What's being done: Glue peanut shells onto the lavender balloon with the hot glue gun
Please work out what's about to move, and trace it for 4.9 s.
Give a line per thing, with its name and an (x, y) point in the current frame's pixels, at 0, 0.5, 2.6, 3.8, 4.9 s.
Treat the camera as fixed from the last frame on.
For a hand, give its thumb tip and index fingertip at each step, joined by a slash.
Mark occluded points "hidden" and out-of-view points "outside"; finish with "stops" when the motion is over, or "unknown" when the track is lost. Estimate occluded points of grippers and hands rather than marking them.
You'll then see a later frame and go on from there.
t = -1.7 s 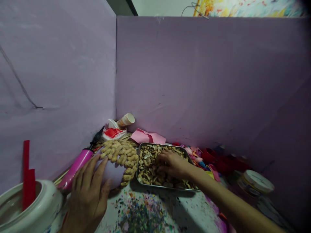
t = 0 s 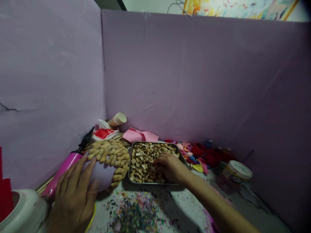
lavender balloon covered with peanut shells: (105, 166) (106, 164) (109, 151) stops
pink hot glue gun: (216, 200) (216, 200) (216, 200) (224, 204) (197, 222)
peanut shell: hidden (176, 174) outside outside outside
left hand: (96, 182)/(94, 160) (95, 185)/(93, 164) outside outside outside
right hand: (158, 169)/(152, 167) (180, 188)/(174, 176) outside (226, 215)/(234, 223) outside

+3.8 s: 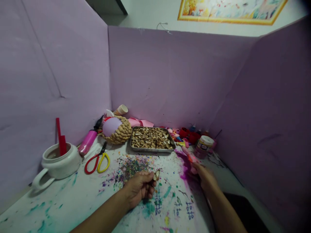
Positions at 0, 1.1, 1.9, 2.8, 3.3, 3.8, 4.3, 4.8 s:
pink hot glue gun: (192, 159) (171, 162) (171, 172) stops
peanut shell: (156, 175) (158, 183) (146, 167) stops
left hand: (156, 172)/(156, 179) (159, 183)/(157, 188) (144, 169)/(144, 171) stops
right hand: (190, 161)/(194, 165) (159, 175)/(164, 175) (169, 183)/(166, 175) stops

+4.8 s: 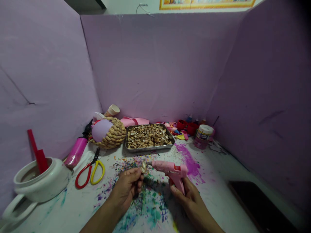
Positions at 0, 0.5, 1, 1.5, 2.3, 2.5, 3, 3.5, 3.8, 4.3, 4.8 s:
left hand: (144, 169)/(141, 176) (145, 170)/(142, 176) (145, 171)/(141, 173) (145, 170)/(141, 171) (143, 169)/(140, 171) (142, 168)/(139, 169) (144, 168)/(140, 169) (142, 167)/(140, 167) (142, 167)/(139, 168) (144, 168)/(140, 171) (143, 168)/(140, 172)
right hand: (172, 185)/(168, 176) (170, 189)/(167, 178) (168, 191)/(167, 186) (169, 191)/(167, 186) (170, 189)/(166, 180) (171, 188)/(167, 180) (170, 189)/(167, 185) (170, 188)/(167, 182) (171, 189)/(169, 185) (171, 187)/(167, 177) (171, 187)/(168, 177)

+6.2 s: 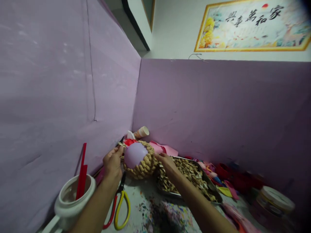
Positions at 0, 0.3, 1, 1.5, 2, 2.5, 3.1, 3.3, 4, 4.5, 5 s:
lavender balloon covered with peanut shells: (139, 160) (137, 160) outside outside outside outside outside outside outside outside outside
peanut shell: (121, 144) (121, 147) (182, 211) (189, 210) (180, 207) (177, 211) outside outside outside outside outside
left hand: (127, 147)/(124, 148) (125, 148)/(123, 149) (188, 213)/(179, 214) (189, 220)/(185, 211) (180, 214)/(183, 212) (173, 216)/(177, 216) outside outside outside outside outside
right hand: (156, 154)/(156, 155) (146, 158)/(147, 154) outside/(238, 223) outside/(234, 232) outside outside outside outside outside outside outside

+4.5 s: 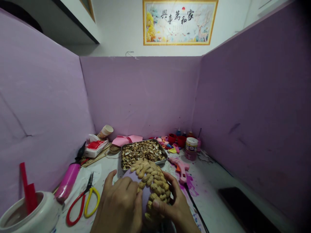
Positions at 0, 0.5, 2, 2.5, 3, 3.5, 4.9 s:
lavender balloon covered with peanut shells: (145, 194) (145, 194) (148, 189) (147, 190) (142, 187) (95, 160) (101, 163)
peanut shell: (141, 186) (142, 185) (144, 180) (145, 179) (107, 155) stops
left hand: (136, 190)/(140, 195) (134, 190)/(139, 193) (137, 176)/(139, 181) (140, 180)/(147, 183) (126, 170)/(128, 169) (87, 147)/(84, 145) (99, 151)/(96, 147)
right hand: (156, 203)/(162, 173) (157, 203)/(162, 173) (161, 192)/(165, 170) (160, 196)/(164, 171) (157, 188)/(160, 167) (104, 161)/(113, 147) (158, 141)/(156, 140)

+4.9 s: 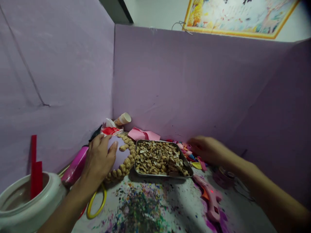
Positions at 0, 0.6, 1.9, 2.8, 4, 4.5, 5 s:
peanut shell: hidden hidden hidden hidden hidden (157, 155) (181, 224)
left hand: (115, 142)/(112, 136) (115, 143)/(112, 136) (115, 142)/(112, 136) (115, 142)/(113, 136) (115, 143)/(113, 137) (116, 142)/(118, 137) (176, 218)/(181, 231)

